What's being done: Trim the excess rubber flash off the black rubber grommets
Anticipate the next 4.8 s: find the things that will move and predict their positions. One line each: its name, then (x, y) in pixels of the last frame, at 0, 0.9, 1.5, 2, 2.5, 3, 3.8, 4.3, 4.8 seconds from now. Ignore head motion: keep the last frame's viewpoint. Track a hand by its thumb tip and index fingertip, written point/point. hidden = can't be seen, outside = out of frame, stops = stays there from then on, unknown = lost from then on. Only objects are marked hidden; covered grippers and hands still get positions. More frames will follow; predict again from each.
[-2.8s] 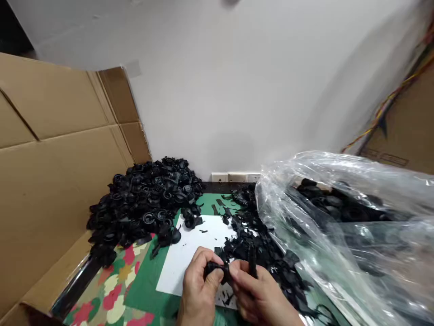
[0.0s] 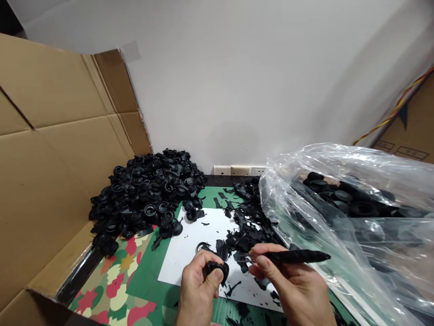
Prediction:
black-handled tweezers: (286, 257) (269, 269) (310, 268) (281, 262) (275, 259) (283, 267) (248, 320) (274, 239) (253, 246)
black rubber grommet: (217, 271) (221, 272) (224, 282) (217, 274) (222, 277) (222, 276) (222, 279) (215, 263) (218, 252)
left hand: (226, 266)/(223, 266) (229, 271)/(232, 267) (228, 284)/(234, 279) (223, 273)/(226, 268) (225, 280)/(233, 269) (225, 278)/(234, 268) (230, 280)/(239, 278) (221, 268)/(223, 256) (218, 245)/(217, 249)
right hand: (257, 254)/(253, 251) (241, 269)/(239, 268) (267, 251)/(264, 248) (254, 259)/(250, 255) (251, 259)/(247, 255) (255, 265)/(251, 263) (238, 297)/(225, 293) (249, 241)/(244, 238) (234, 252)/(232, 253)

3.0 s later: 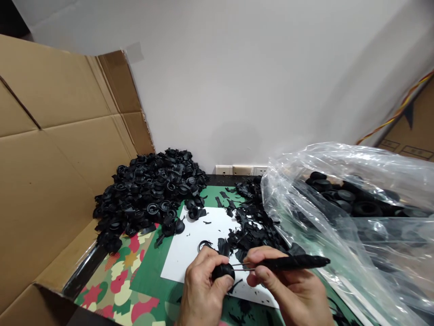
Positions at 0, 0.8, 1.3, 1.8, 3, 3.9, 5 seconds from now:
black-handled tweezers: (285, 264) (250, 314) (276, 237) (255, 243) (251, 244) (251, 242) (277, 255)
black rubber grommet: (224, 273) (224, 276) (217, 260) (220, 249) (225, 254) (224, 255) (221, 262)
left hand: (227, 275)/(236, 265) (232, 277)/(241, 274) (223, 265)/(225, 253) (220, 242)/(219, 246) (230, 264)/(232, 240) (230, 253)/(225, 251) (226, 263)/(227, 262)
right hand: (257, 262)/(252, 260) (240, 292)/(227, 288) (250, 238)/(246, 236) (236, 249)/(234, 251) (231, 250)/(234, 264) (232, 246)/(238, 263) (242, 257)/(244, 253)

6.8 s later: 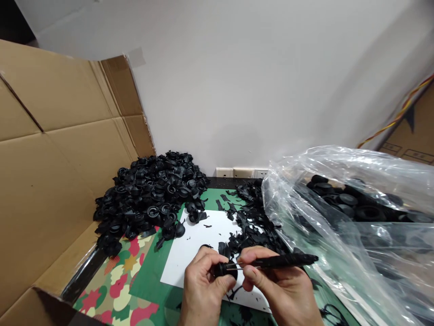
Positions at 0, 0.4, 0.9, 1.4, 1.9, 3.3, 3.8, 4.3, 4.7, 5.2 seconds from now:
black-handled tweezers: (275, 262) (274, 272) (272, 282) (295, 247) (270, 250) (285, 269) (317, 263) (353, 256) (244, 247) (269, 266)
black rubber grommet: (226, 271) (227, 272) (226, 274) (226, 280) (221, 265) (249, 272) hidden hidden hidden hidden
black rubber grommet: (195, 215) (195, 215) (195, 215) (195, 215) (195, 215) (195, 215) (195, 215) (207, 224) (211, 247) (204, 243)
pile of black rubber scraps: (258, 235) (258, 235) (258, 235) (258, 235) (258, 235) (258, 235) (258, 235) (258, 235) (252, 256) (253, 250)
left hand: (232, 276)/(233, 267) (237, 278)/(235, 273) (241, 276)/(236, 273) (232, 284)/(235, 281) (231, 268)/(224, 258) (243, 250)/(241, 267) (207, 231)/(207, 233) (209, 220)/(205, 227) (215, 239)/(207, 250) (204, 235)/(198, 248)
right hand: (243, 263)/(243, 262) (244, 271)/(242, 272) (241, 278)/(240, 281) (263, 241)/(263, 239) (249, 254)/(249, 260) (265, 272)/(264, 287) unknown

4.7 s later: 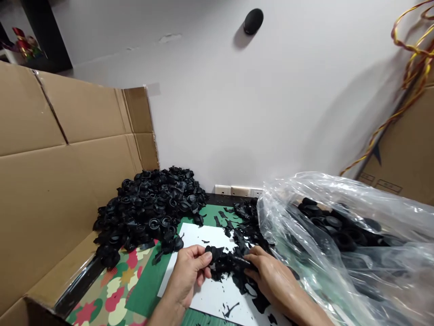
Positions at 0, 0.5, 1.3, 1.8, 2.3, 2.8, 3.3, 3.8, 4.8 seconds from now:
black-handled tweezers: (243, 264) (267, 285) (237, 199) (231, 217) (216, 242) (245, 227) (240, 262) (265, 225) (245, 268)
black rubber grommet: (213, 256) (206, 253) (205, 251) (192, 235) (193, 233) (208, 243) (230, 254) (234, 285) (228, 256)
pile of black rubber scraps: (250, 267) (253, 266) (241, 226) (247, 217) stops
left hand: (216, 250)/(208, 262) (206, 247)/(199, 260) (204, 247)/(198, 258) (193, 236)/(188, 247) (192, 233)/(188, 241) (208, 243)/(204, 252) (233, 259)/(230, 272) (232, 269)/(230, 283) (227, 255)/(227, 257)
right hand: (253, 266)/(244, 266) (270, 288)/(256, 260) (234, 202)/(236, 198) (221, 225)/(221, 227) (211, 246)/(206, 249) (233, 230)/(233, 235) (239, 265)/(241, 272) (254, 231)/(252, 236) (241, 260)/(236, 265)

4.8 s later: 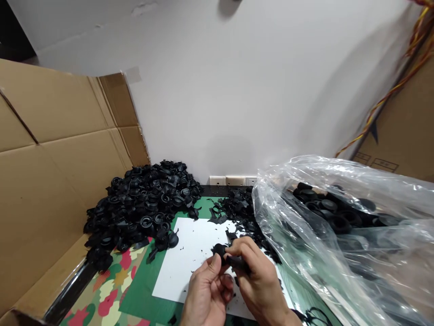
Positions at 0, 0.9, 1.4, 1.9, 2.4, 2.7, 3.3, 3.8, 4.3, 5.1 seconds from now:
black-handled tweezers: (237, 264) (251, 234) (220, 283) (259, 226) (247, 245) (234, 263) (218, 267) (245, 248) (216, 286) (260, 261)
black rubber grommet: (220, 254) (204, 261) (207, 261) (205, 264) (213, 262) (215, 266) (211, 271) (208, 270) (211, 269) (216, 272)
left hand: (220, 251)/(220, 253) (206, 255)/(199, 256) (210, 254)/(202, 253) (208, 257)/(202, 255) (219, 266)/(202, 243) (219, 271)/(208, 249) (216, 278)/(207, 267) (209, 274)/(197, 257) (211, 274)/(205, 261) (218, 276)/(208, 260)
right hand: (233, 256)/(228, 262) (242, 232)/(246, 247) (227, 264)/(216, 268) (251, 226)/(251, 235) (235, 246)/(241, 259) (228, 264)/(234, 274) (233, 256)/(231, 255) (234, 248)/(239, 261) (232, 279)/(224, 282) (246, 260)/(241, 260)

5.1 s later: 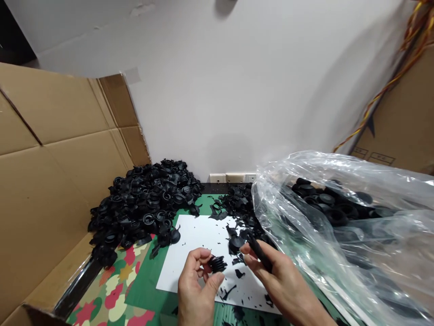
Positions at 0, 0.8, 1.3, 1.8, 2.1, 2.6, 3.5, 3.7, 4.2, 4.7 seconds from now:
black-handled tweezers: (259, 253) (249, 276) (265, 252) (267, 260) (250, 255) (236, 269) (217, 274) (219, 282) (264, 251) (267, 255)
black rubber grommet: (217, 264) (227, 269) (222, 270) (210, 255) (219, 261) (209, 258) (221, 263) (215, 266) (205, 257) (211, 263)
left hand: (219, 268)/(209, 254) (227, 269)/(228, 257) (225, 266)/(226, 261) (213, 253)/(206, 246) (224, 262)/(217, 251) (210, 243)/(206, 251) (224, 258)/(219, 261) (204, 243)/(203, 251) (201, 243)/(207, 246) (214, 282)/(214, 253)
right hand: (246, 252)/(241, 252) (241, 271)/(225, 264) (251, 247)/(250, 258) (248, 256)/(252, 271) (234, 253)/(235, 260) (244, 266)/(238, 269) (235, 268)/(224, 266) (235, 284)/(224, 283) (260, 251)/(265, 263) (262, 255)/(266, 265)

